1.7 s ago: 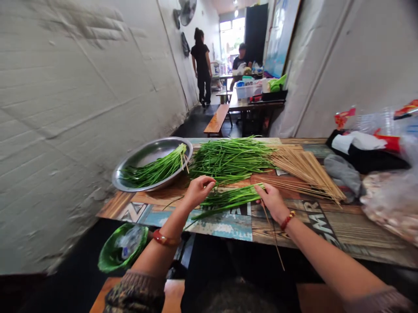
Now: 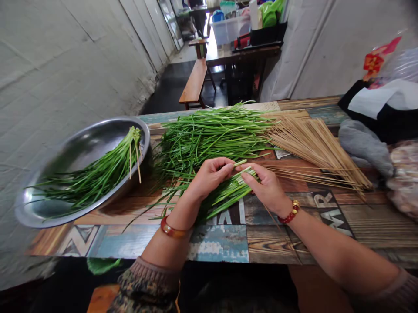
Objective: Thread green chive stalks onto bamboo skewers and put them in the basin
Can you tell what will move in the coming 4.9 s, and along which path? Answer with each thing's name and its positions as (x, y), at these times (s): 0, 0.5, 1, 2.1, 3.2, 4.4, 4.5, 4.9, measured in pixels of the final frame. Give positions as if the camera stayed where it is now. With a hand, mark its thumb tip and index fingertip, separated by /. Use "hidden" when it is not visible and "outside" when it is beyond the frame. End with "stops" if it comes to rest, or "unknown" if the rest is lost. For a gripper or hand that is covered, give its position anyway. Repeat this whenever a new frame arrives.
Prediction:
right hand: (242, 174)/(235, 170) (242, 175)/(235, 169) (242, 175)/(236, 169) (240, 176)/(239, 174) (240, 174)/(242, 177) (242, 176)/(241, 178) (243, 176)/(241, 176) (243, 175)/(239, 172)

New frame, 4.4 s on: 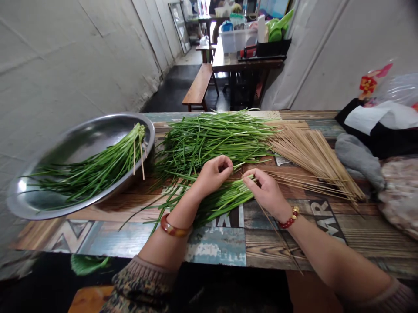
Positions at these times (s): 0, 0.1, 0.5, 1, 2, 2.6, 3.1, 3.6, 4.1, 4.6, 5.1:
bamboo skewer threaded with green chives: (226, 198) (227, 198) (229, 198) (227, 198) (227, 198) (228, 197) (228, 197) (228, 198) (228, 197) (225, 193) (223, 190)
left hand: (233, 169)/(233, 171) (235, 169)/(236, 171) (239, 171)/(238, 174) (241, 172)/(240, 175) (242, 173)/(240, 176) (243, 173)/(241, 176) (244, 175)/(241, 178) (242, 176)/(241, 180) (242, 176)/(243, 181) (235, 168)/(234, 176) (233, 165)/(232, 173)
right hand: (245, 179)/(243, 181) (246, 179)/(243, 179) (246, 178)/(241, 175) (247, 178)/(242, 174) (246, 178)/(241, 176) (247, 179)/(241, 175) (246, 179)/(244, 172) (246, 178)/(245, 171) (246, 177)/(245, 169) (245, 181)/(245, 175) (246, 185)/(248, 196)

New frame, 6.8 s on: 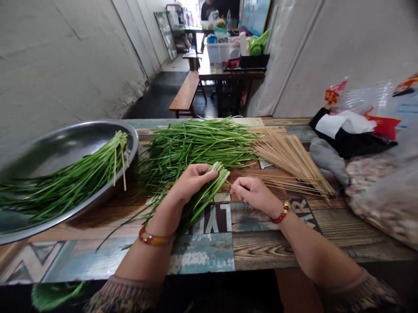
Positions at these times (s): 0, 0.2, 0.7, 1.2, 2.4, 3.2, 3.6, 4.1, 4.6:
bamboo skewer threaded with green chives: (206, 191) (207, 193) (211, 199) (211, 199) (215, 207) stops
left hand: (222, 173)/(218, 182) (222, 174)/(213, 184) (227, 179)/(216, 189) (230, 182)/(220, 191) (219, 180)/(220, 182) (224, 175)/(226, 177) (224, 175)/(227, 177) (225, 177)/(225, 181) (226, 180)/(225, 187)
right hand: (232, 187)/(233, 197) (234, 189)/(236, 200) (233, 189)/(236, 200) (237, 178)/(237, 185) (234, 182)/(235, 190) (232, 183)/(225, 178) (232, 184)/(225, 178) (232, 184)/(227, 182) (233, 184)/(231, 167)

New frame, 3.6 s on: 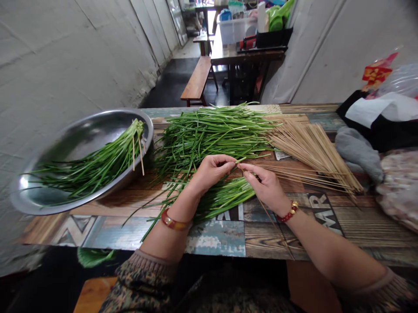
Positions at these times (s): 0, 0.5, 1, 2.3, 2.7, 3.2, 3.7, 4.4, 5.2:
left hand: (237, 164)/(239, 166) (237, 166)/(238, 170) (239, 169)/(237, 176) (229, 169)/(231, 169) (237, 166)/(235, 168) (239, 168)/(235, 168) (240, 168)/(236, 168) (239, 169)/(237, 170) (242, 174)/(242, 175)
right hand: (245, 173)/(237, 167) (245, 174)/(239, 172) (245, 173)/(244, 156) (244, 173)/(244, 172) (245, 174)/(239, 167) (246, 173)/(239, 167) (246, 174)/(238, 167) (245, 174)/(241, 165) (245, 173)/(245, 173)

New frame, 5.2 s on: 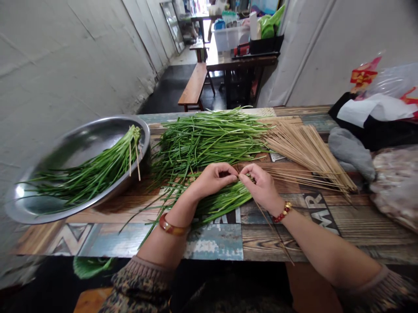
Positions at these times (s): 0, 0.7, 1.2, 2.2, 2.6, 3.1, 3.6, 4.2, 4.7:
bamboo skewer threaded with green chives: (223, 201) (215, 205) (217, 207) (225, 197) stops
left hand: (237, 176)/(237, 178) (235, 153)/(237, 154) (240, 158)/(239, 160) (226, 169)/(231, 168) (232, 167)/(234, 169) stops
right hand: (241, 176)/(241, 176) (239, 176)/(237, 178) (238, 177)/(235, 179) (244, 171)/(241, 171) (244, 172)/(241, 172) (243, 174)/(236, 168) (242, 174)/(236, 168) (243, 174)/(239, 169) (243, 174)/(241, 159)

